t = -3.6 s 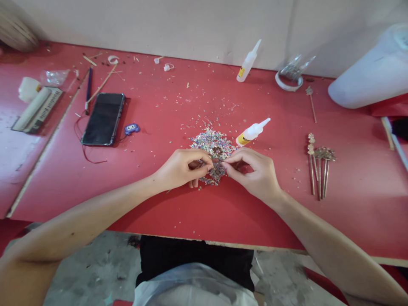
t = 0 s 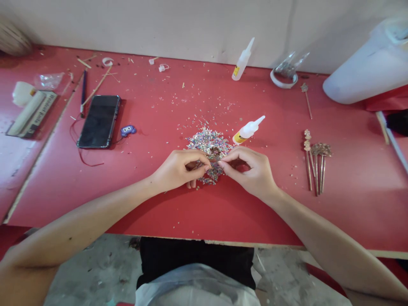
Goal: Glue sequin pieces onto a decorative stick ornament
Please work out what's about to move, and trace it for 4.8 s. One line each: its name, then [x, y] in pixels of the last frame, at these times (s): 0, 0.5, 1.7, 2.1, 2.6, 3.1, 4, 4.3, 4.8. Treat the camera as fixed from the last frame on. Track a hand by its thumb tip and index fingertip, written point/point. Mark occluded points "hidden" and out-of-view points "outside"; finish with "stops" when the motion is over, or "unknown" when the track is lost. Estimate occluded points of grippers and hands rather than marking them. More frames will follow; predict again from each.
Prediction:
gold hairpin stick with ornate head: [194, 166] [193, 166] [196, 171] [197, 171] [199, 169] [200, 161] [212, 144] [206, 136] [190, 152]
small metal tweezers: [226, 161] [226, 161] [232, 159] [232, 161] [242, 150] [246, 145] [257, 139] [247, 143] [234, 151]
left hand: [208, 168]/[208, 170] [207, 167]/[208, 170] [214, 174]/[210, 177] [212, 175]/[210, 178] [196, 147]/[198, 148] [204, 169]/[213, 157] [182, 129]/[184, 127] [191, 139]/[198, 141] [194, 154]/[201, 159]
right hand: [222, 164]/[224, 167] [222, 165]/[225, 167] [219, 167]/[214, 154] [220, 163]/[217, 157] [234, 152]/[230, 151] [237, 148]/[235, 145] [253, 140]/[251, 139] [241, 144]/[240, 141] [228, 153]/[222, 147]

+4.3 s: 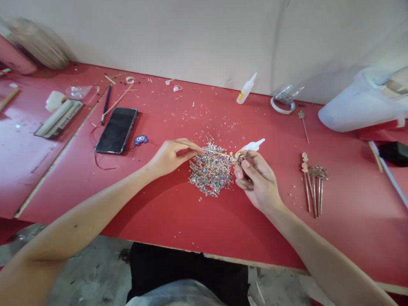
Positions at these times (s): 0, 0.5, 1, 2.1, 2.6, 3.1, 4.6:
gold hairpin stick with ornate head: [212, 151] [196, 164] [198, 163] [179, 148] [179, 147] [179, 148] [183, 151]
small metal tweezers: [249, 161] [236, 167] [236, 167] [232, 171] [231, 178] [234, 182] [217, 198]
left hand: [198, 153]/[204, 154] [199, 166]/[206, 172] [197, 164]/[195, 174] [198, 146]/[198, 158] [199, 146]/[199, 157] [199, 148]/[200, 158] [200, 152]/[199, 163]
right hand: [243, 161]/[242, 158] [231, 168]/[225, 162] [231, 168]/[226, 162] [229, 174]/[223, 172] [226, 181]/[225, 181] [227, 185]/[227, 186] [217, 202]/[213, 200]

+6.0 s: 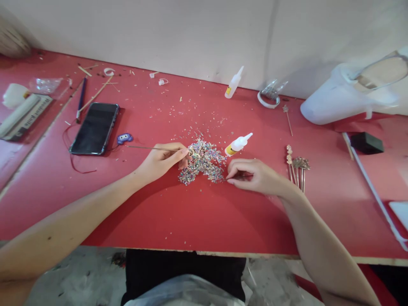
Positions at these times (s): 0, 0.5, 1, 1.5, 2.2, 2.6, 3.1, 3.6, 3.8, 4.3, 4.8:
gold hairpin stick with ornate head: [168, 150] [168, 150] [168, 150] [169, 151] [170, 152] [176, 161] [177, 163] [169, 151] [177, 160] [179, 163] [175, 156]
small metal tweezers: [235, 177] [233, 179] [233, 179] [232, 180] [235, 177] [233, 173] [226, 176] [228, 171] [226, 173] [224, 174] [225, 167]
left hand: [189, 150]/[189, 161] [189, 149]/[188, 162] [189, 151]/[188, 163] [189, 151]/[189, 162] [190, 154]/[190, 165] [198, 163]/[195, 174] [198, 165]/[197, 176] [191, 151]/[192, 162] [199, 164]/[200, 171] [199, 168]/[199, 179] [191, 159]/[195, 172]
right hand: [230, 181]/[232, 182] [227, 183]/[229, 184] [227, 183]/[228, 185] [227, 184]/[227, 185] [227, 180]/[227, 180] [225, 174]/[227, 174] [220, 177]/[219, 178] [221, 174]/[221, 173] [219, 175]/[218, 175] [217, 177]/[217, 180] [222, 169]/[220, 167]

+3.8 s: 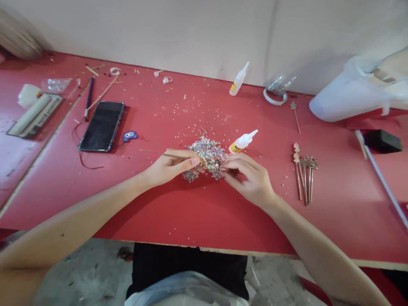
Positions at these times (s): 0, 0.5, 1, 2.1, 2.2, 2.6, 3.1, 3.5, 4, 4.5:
gold hairpin stick with ornate head: [180, 157] [182, 160] [179, 153] [168, 140] [168, 140] [169, 140] [168, 139] [169, 139] [175, 145] [175, 146]
small metal tweezers: [230, 170] [228, 172] [229, 164] [238, 154] [238, 154] [225, 163] [221, 168] [229, 163] [228, 167] [227, 174]
left hand: [202, 160]/[204, 169] [203, 165]/[202, 176] [195, 156]/[199, 168] [185, 139]/[190, 148] [184, 138]/[189, 149] [185, 139]/[188, 150] [184, 139]/[186, 152] [185, 138]/[185, 153] [188, 144]/[188, 159] [188, 147]/[186, 163]
right hand: [222, 172]/[222, 172] [220, 174]/[221, 177] [226, 166]/[224, 164] [236, 156]/[233, 160] [236, 155]/[235, 158] [227, 164]/[226, 166] [221, 169]/[222, 172] [229, 163]/[229, 161] [224, 171]/[223, 168] [223, 179]/[218, 178]

